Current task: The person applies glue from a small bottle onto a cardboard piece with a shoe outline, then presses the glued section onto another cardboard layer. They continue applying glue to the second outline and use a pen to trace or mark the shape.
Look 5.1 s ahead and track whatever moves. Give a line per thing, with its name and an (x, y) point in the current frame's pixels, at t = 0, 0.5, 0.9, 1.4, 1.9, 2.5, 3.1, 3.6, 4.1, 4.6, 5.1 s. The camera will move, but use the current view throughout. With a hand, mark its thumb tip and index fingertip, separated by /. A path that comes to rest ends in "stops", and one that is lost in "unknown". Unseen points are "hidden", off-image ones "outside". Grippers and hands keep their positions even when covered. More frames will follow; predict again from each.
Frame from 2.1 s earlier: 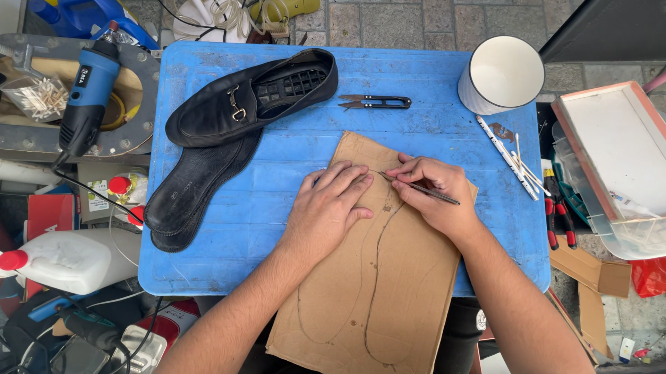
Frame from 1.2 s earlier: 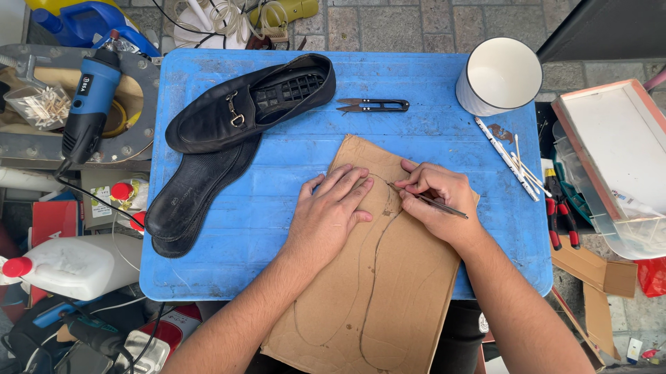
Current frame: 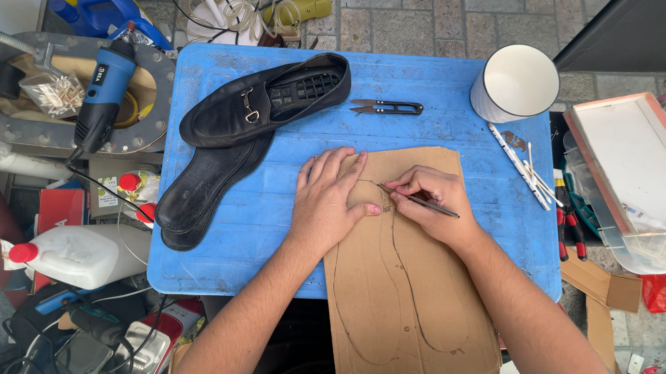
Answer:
brown cardboard sheet with sole outlines: (406, 263) (404, 260) (420, 246) (420, 240) (422, 240) (422, 241) (426, 242) (427, 242) (428, 242) (430, 241) (432, 247)
slim metal pen-like tool: (419, 201) (413, 219) (411, 198) (414, 204) (418, 219) (419, 233) (428, 254) (438, 267) (450, 275) (460, 257) (464, 271)
left hand: (380, 215)/(363, 154) (380, 213)/(360, 153) (372, 208)/(343, 163) (366, 209)/(337, 167) (366, 209)/(338, 168) (366, 210)/(337, 169) (370, 209)/(341, 166) (371, 210)/(342, 167) (372, 210)/(342, 167) (372, 212)/(352, 175) (414, 271)/(384, 216)
right hand: (396, 199)/(403, 198) (391, 205)/(400, 208) (387, 195)/(396, 198) (392, 201)/(399, 202) (395, 210)/(411, 217) (398, 220)/(412, 229) (406, 238)/(421, 247) (415, 250)/(432, 262) (423, 259)/(442, 271) (436, 256)/(440, 259) (438, 269)/(447, 270)

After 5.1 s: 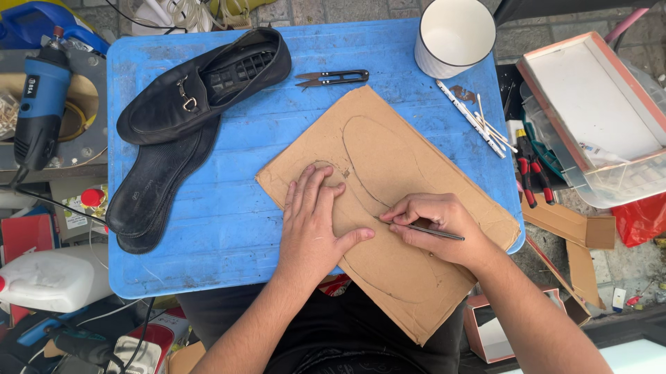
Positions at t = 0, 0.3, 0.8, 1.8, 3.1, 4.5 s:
brown cardboard sheet with sole outlines: (389, 211) (390, 210) (389, 208) (336, 206) stops
slim metal pen-like tool: (420, 229) (427, 228) (434, 235) (386, 202) (406, 199) (449, 219)
left hand: (375, 236)/(340, 187) (375, 236)/(340, 186) (374, 234)/(338, 185) (273, 211)/(211, 199) (341, 239)/(309, 177) (344, 237)/(312, 177)
right hand: (397, 230)/(405, 230) (403, 231)/(412, 230) (410, 235)/(417, 234) (370, 218)/(372, 214) (386, 214)/(393, 211) (418, 225)/(442, 223)

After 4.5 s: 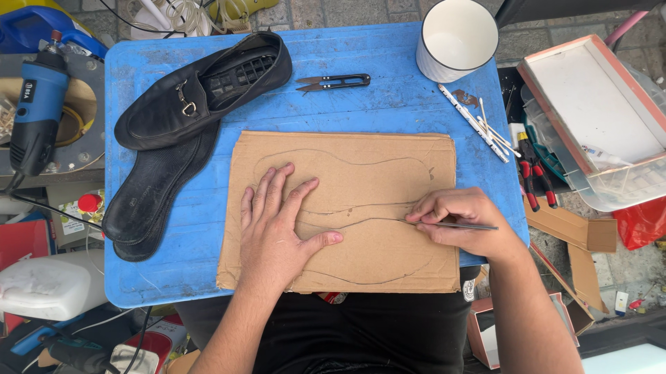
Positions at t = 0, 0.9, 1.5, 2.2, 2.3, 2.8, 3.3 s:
slim metal pen-like tool: (452, 224) (480, 239) (486, 248) (487, 235) (485, 235) (485, 242) (480, 264)
right hand: (421, 231)/(445, 228) (449, 235)/(469, 238) (454, 242)/(467, 246) (459, 236)/(466, 234) (457, 236)/(464, 235) (455, 238)/(465, 241) (454, 246)/(465, 251)

